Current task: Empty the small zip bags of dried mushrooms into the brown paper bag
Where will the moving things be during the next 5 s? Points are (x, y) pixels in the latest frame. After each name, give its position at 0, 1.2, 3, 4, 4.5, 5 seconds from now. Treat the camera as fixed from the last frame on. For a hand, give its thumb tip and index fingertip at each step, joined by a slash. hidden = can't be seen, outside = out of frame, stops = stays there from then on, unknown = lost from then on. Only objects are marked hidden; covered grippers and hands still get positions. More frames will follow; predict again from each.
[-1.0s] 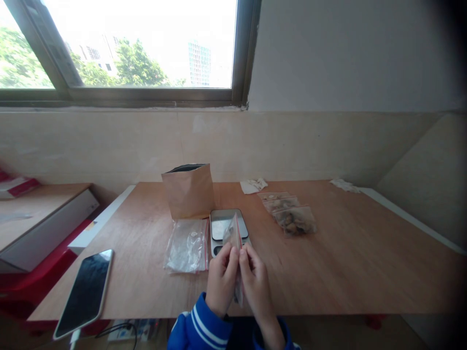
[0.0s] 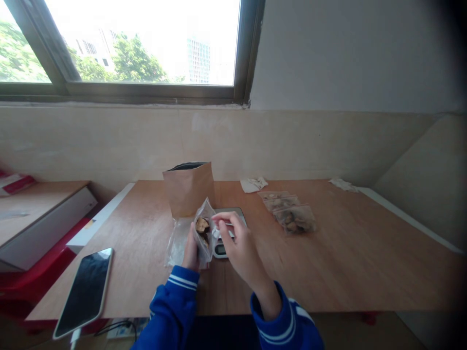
small clear zip bag: (204, 233) (195, 232) (199, 234) (201, 229) (202, 230) (198, 230)
handful of dried mushrooms: (202, 226) (205, 202) hidden hidden hidden hidden
handful of dried mushrooms: (205, 237) (194, 238) (197, 236) (201, 237) (204, 235) (199, 221)
left hand: (199, 223)/(208, 220) (195, 228)/(203, 225) stops
right hand: (221, 225)/(214, 222) (200, 204)/(196, 198) (199, 231)/(198, 237) (198, 251)/(201, 249) (206, 246)/(201, 242) (198, 225)/(195, 222)

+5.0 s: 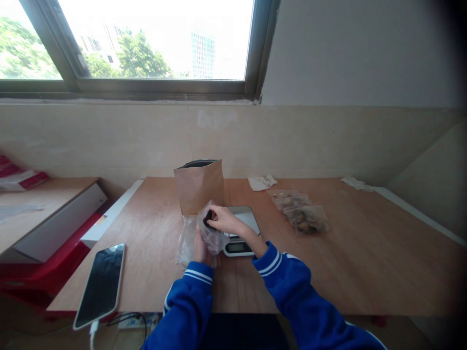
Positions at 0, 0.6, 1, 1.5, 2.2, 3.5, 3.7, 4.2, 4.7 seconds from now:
small clear zip bag: (208, 227) (204, 227) (203, 227) (204, 228) (203, 227) (203, 229) (202, 236) (201, 239) (203, 240)
small clear zip bag: (308, 220) (308, 220) (308, 220) (308, 220) (308, 220) (308, 220) (309, 218) (310, 223) (267, 247)
handful of dried mushrooms: (210, 218) (210, 192) (203, 149) (206, 157) hidden hidden hidden hidden hidden
right hand: (209, 222)/(206, 219) (208, 193)/(206, 187) (204, 151)/(200, 147) (203, 160)/(202, 155) (209, 163)/(210, 157) (265, 229)/(262, 224) (291, 225)/(294, 217) (307, 228)/(313, 222) unknown

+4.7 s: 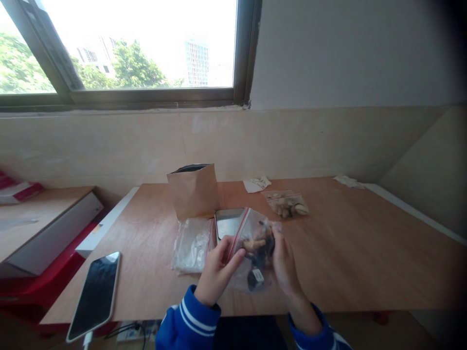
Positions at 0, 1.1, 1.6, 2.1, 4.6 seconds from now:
small clear zip bag: (252, 249) (235, 249) (228, 235) (207, 230) (198, 237)
handful of dried mushrooms: hidden hidden (222, 227) (212, 230) (211, 213)
handful of dried mushrooms: hidden hidden (230, 245) (207, 247) (202, 244)
left hand: (243, 251)/(243, 247) (228, 244)/(227, 258) (212, 233)/(227, 232) (196, 226)/(208, 221) (196, 231)/(200, 227)

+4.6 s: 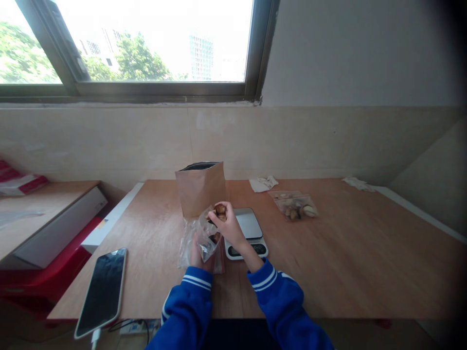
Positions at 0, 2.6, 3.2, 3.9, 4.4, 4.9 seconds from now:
small clear zip bag: (207, 236) (207, 232) (219, 224) (220, 222) (209, 221) (212, 222)
handful of dried mushrooms: (209, 243) (214, 247) (218, 236) (222, 229) (233, 199) (206, 162)
left hand: (203, 230)/(207, 225) (195, 227)/(213, 224) (206, 233)/(212, 224) (212, 235)/(207, 235) (202, 233)/(200, 232) (204, 234)/(202, 232)
right hand: (210, 214)/(217, 207) (223, 244)/(211, 240) (227, 235)/(227, 233) (211, 234)/(216, 228) (223, 197)/(225, 197) (200, 160)/(200, 162)

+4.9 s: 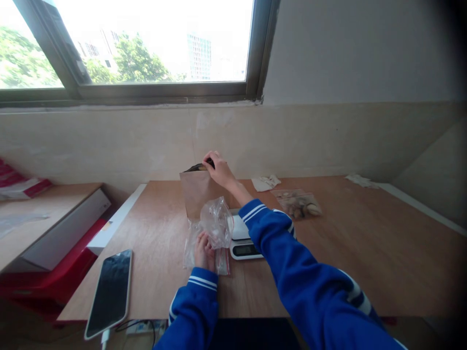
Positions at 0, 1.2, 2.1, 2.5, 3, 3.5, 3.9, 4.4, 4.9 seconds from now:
small clear zip bag: (216, 223) (250, 240) (210, 242) (207, 244) (208, 249) stops
small clear zip bag: (301, 205) (301, 205) (302, 204) (307, 208) (292, 261) (264, 251) (263, 254) (264, 261) (235, 247)
handful of dried mushrooms: hidden hidden hidden hidden hidden hidden hidden (252, 250) (226, 236)
left hand: (209, 234)/(207, 232) (224, 238)/(227, 233) (205, 231)/(196, 219) (223, 246)/(222, 232) (261, 263)/(255, 243) (259, 251)/(255, 248) (261, 251)/(260, 253) (229, 240)/(229, 256) (224, 238)/(235, 232)
right hand: (204, 161)/(203, 163) (268, 218)/(255, 225) (289, 213)/(297, 204) (301, 214)/(308, 208) (303, 242)/(286, 241) (257, 260)/(260, 269) (259, 259)/(249, 260) (288, 239)/(283, 258) (260, 234)/(263, 236)

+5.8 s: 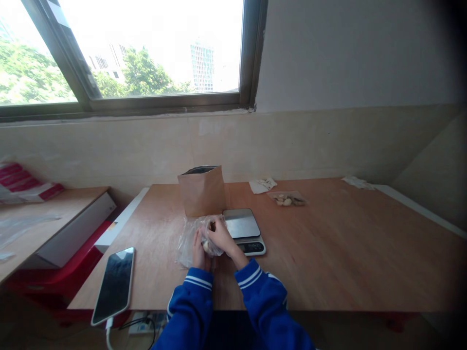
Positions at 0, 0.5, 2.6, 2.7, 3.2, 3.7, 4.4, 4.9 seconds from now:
small clear zip bag: (209, 237) (206, 236) (210, 221) (213, 223) (219, 221) (216, 226) (207, 225) (211, 226)
handful of dried mushrooms: (208, 246) (203, 245) (211, 234) (211, 233) (212, 227) (215, 226) (222, 213) (203, 157)
left hand: (203, 231)/(204, 226) (199, 230)/(207, 224) (206, 232)/(207, 224) (206, 232)/(206, 226) (208, 232)/(207, 223) (213, 237)/(207, 239) (202, 234)/(200, 230) (202, 235)/(202, 232)
right hand: (205, 228)/(208, 221) (206, 235)/(204, 227) (213, 223)/(213, 222) (208, 226)/(208, 226) (214, 217)/(211, 216) (206, 227)/(208, 217) (216, 219)/(216, 218) (203, 158)/(201, 153)

